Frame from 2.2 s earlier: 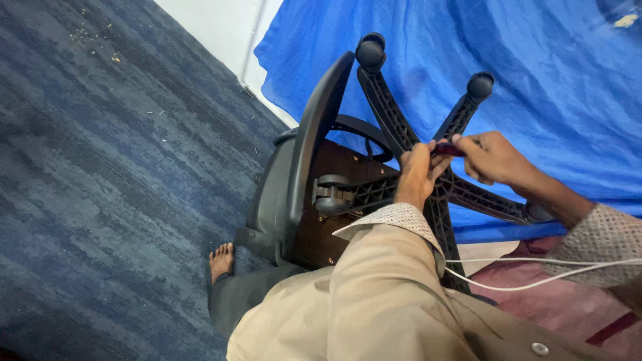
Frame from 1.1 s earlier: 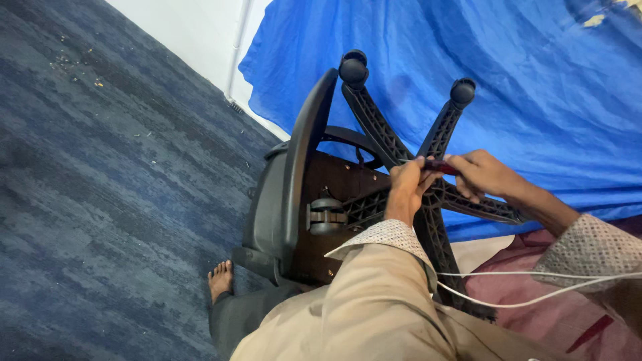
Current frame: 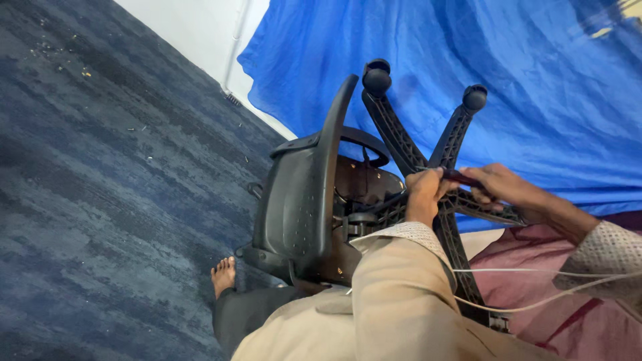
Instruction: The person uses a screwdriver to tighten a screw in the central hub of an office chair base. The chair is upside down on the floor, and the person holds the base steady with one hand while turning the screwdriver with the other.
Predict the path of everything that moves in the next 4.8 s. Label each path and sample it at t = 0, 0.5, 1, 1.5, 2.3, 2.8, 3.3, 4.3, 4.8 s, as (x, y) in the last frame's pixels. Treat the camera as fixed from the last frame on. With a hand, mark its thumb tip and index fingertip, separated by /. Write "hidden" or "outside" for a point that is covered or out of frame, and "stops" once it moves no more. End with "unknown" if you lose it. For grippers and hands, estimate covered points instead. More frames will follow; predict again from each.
red-and-black-handled screwdriver: (452, 175) (451, 167) (449, 156) (457, 166) (447, 167) (452, 168) (453, 165) stops
left hand: (443, 166)/(443, 169) (437, 154)/(438, 161) (431, 142)/(432, 154) (437, 150)/(428, 161) (434, 155)/(434, 164) (435, 153)/(430, 170) (439, 155)/(434, 167) (442, 156)/(440, 159) (441, 147)/(446, 152)
right hand: (463, 170)/(467, 190) (466, 173)/(467, 170) (462, 168)/(455, 151) (462, 176)/(459, 155) (451, 174)/(451, 170) (456, 187)/(454, 168) (457, 172)/(458, 165) (456, 155)/(457, 180) (458, 160)/(450, 170)

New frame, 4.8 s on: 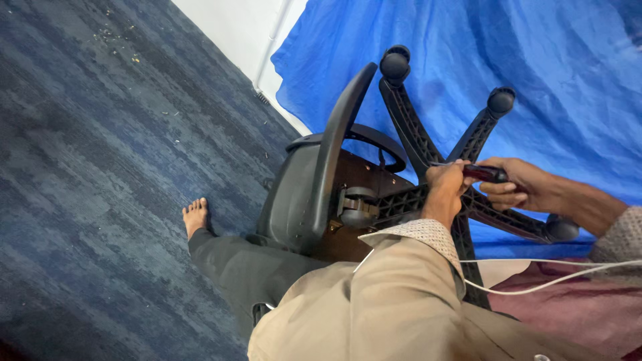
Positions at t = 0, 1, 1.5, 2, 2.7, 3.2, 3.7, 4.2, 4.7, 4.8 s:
red-and-black-handled screwdriver: (475, 171) (467, 170) (474, 175) (473, 173) (473, 166) (473, 163) (488, 145) (476, 133) (482, 135) (477, 134)
left hand: (463, 156)/(467, 161) (458, 156)/(461, 162) (460, 161)/(456, 178) (460, 161)/(452, 176) (456, 151)/(452, 170) (457, 153)/(456, 166) (479, 157)/(476, 129) (472, 149)/(467, 132) (473, 153)/(464, 135) (471, 150)/(463, 135)
right hand: (478, 167)/(469, 178) (481, 173)/(484, 171) (483, 189)/(478, 172) (479, 184)/(477, 166) (483, 182)/(476, 161) (482, 171)/(487, 151) (484, 134)/(500, 143) (496, 137)/(499, 112) (480, 135)/(492, 124) (488, 143)/(496, 116)

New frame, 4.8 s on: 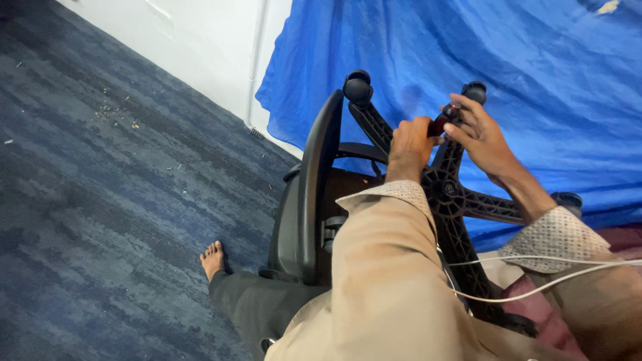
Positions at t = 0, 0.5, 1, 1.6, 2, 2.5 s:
red-and-black-handled screwdriver: (440, 122) (446, 123) (456, 123) (457, 131) (453, 133) (448, 128)
left hand: (441, 138)/(431, 126) (446, 140)/(434, 131) (448, 138)/(437, 130) (457, 147)/(439, 136) (457, 148)/(438, 133) (449, 144)/(440, 130)
right hand: (448, 129)/(450, 103) (440, 125)/(449, 112) (442, 123)/(454, 113) (453, 124)/(469, 115) (457, 129)/(465, 109) (456, 132)/(457, 105)

